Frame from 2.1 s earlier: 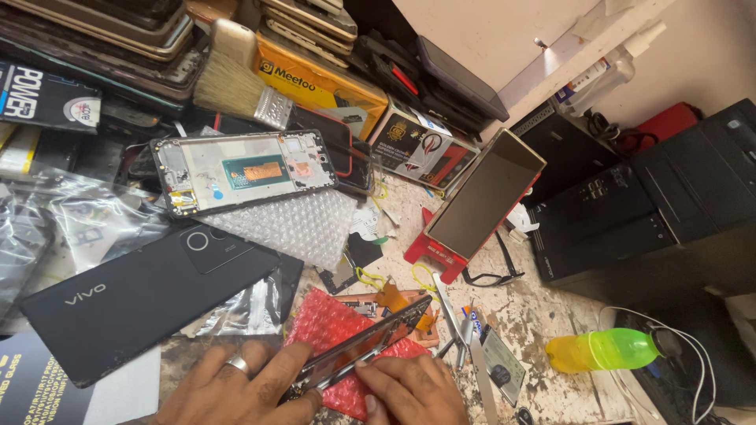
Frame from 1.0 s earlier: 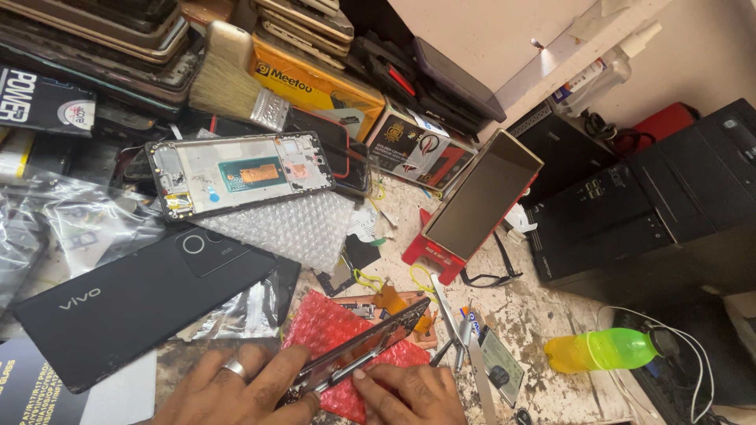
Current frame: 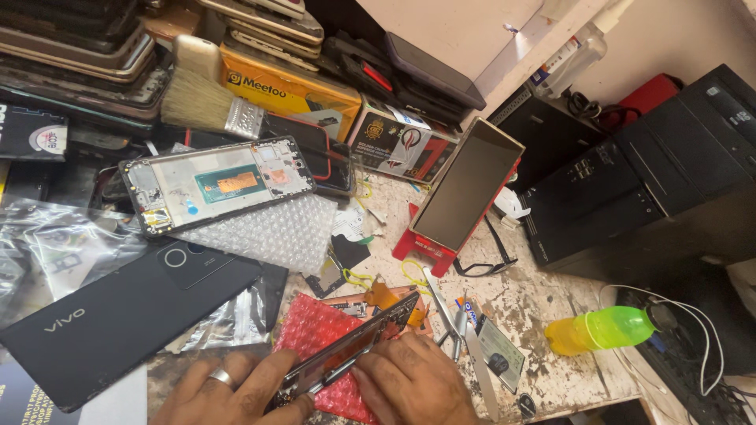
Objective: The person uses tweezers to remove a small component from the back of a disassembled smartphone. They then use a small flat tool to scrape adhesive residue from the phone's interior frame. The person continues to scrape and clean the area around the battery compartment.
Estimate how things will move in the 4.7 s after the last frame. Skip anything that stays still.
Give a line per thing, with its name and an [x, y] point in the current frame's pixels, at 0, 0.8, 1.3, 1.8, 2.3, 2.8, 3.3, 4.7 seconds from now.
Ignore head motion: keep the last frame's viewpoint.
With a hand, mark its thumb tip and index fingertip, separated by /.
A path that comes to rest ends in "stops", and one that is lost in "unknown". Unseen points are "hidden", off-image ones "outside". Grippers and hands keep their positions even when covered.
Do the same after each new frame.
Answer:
left hand: [288, 413]/[298, 396] [286, 413]/[296, 399] [285, 420]/[297, 402] [288, 420]/[300, 400] [286, 422]/[299, 403] [275, 415]/[290, 403] [273, 421]/[287, 404] outside/[298, 380]
right hand: [358, 373]/[361, 357] [361, 388]/[356, 364] [336, 388]/[341, 376] [348, 414]/[336, 385] [339, 415]/[336, 389] [332, 417]/[324, 394] [329, 419]/[324, 393] [312, 424]/[312, 404]

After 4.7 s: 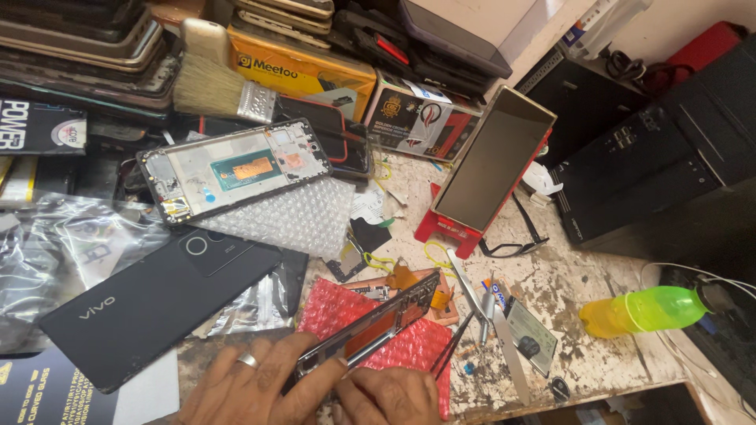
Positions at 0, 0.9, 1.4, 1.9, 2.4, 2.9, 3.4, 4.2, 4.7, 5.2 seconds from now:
disassembled smartphone with exposed board and orange-blue battery bay: [366, 329] [346, 333] [342, 332] [344, 328] [316, 314] [295, 278] [320, 326] [305, 344] [312, 351] [308, 350]
left hand: [308, 405]/[327, 360] [294, 377]/[301, 357] [281, 375]/[294, 355] [286, 384]/[302, 352] [264, 360]/[261, 311] [224, 321]/[219, 282] [265, 332]/[262, 290] [299, 330]/[289, 305] [303, 350]/[289, 326] [298, 355]/[280, 332]
right hand: [342, 402]/[340, 383] [312, 394]/[307, 388] [386, 381]/[373, 351] [394, 373]/[381, 344] [405, 311]/[413, 284] [370, 324]/[404, 267] [351, 353]/[350, 287] [353, 352]/[345, 308] [336, 333]/[326, 308] [326, 336]/[319, 318]

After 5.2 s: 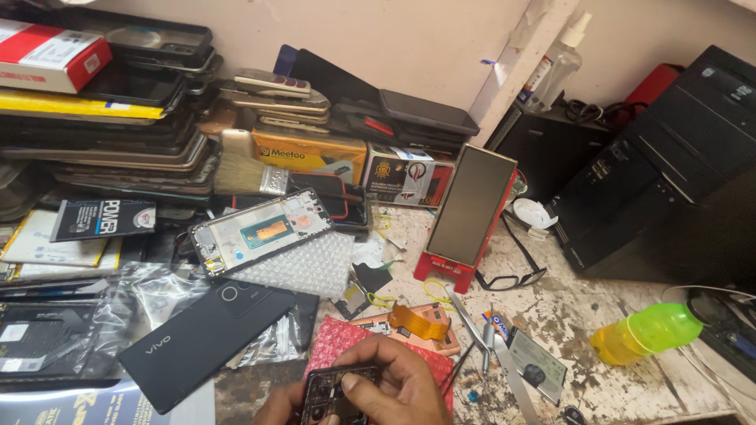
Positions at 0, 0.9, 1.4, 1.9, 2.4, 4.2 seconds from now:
disassembled smartphone with exposed board and orange-blue battery bay: [338, 404] [343, 412] [254, 408] [254, 408] [289, 420] [303, 406]
black tweezers: [456, 369] [456, 369] [434, 402] [448, 411] [477, 406] [480, 374]
left hand: [330, 413]/[312, 390] [335, 407]/[323, 379] [250, 405]/[236, 382] [236, 405]/[222, 382] [267, 402]/[261, 370] [270, 412]/[292, 359]
right hand: [349, 383]/[342, 365] [364, 394]/[354, 352] [448, 386]/[427, 357] [473, 401]/[458, 382] [500, 386]/[484, 368] outside/[397, 411]

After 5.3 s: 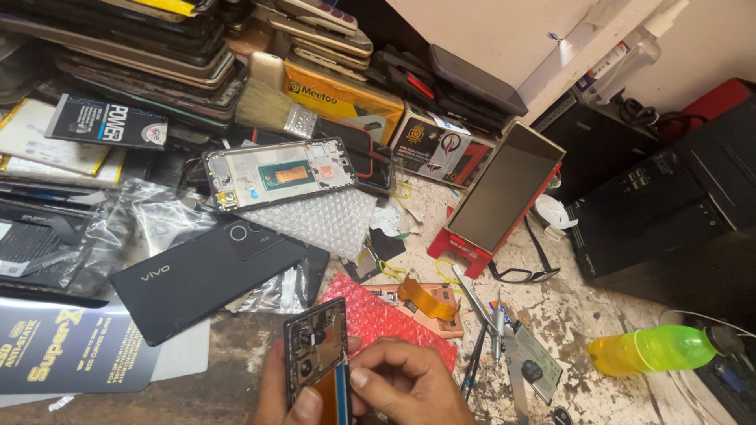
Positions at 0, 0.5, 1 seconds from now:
left hand: [309, 381]/[309, 326] [321, 391]/[311, 328] [277, 364]/[304, 334]

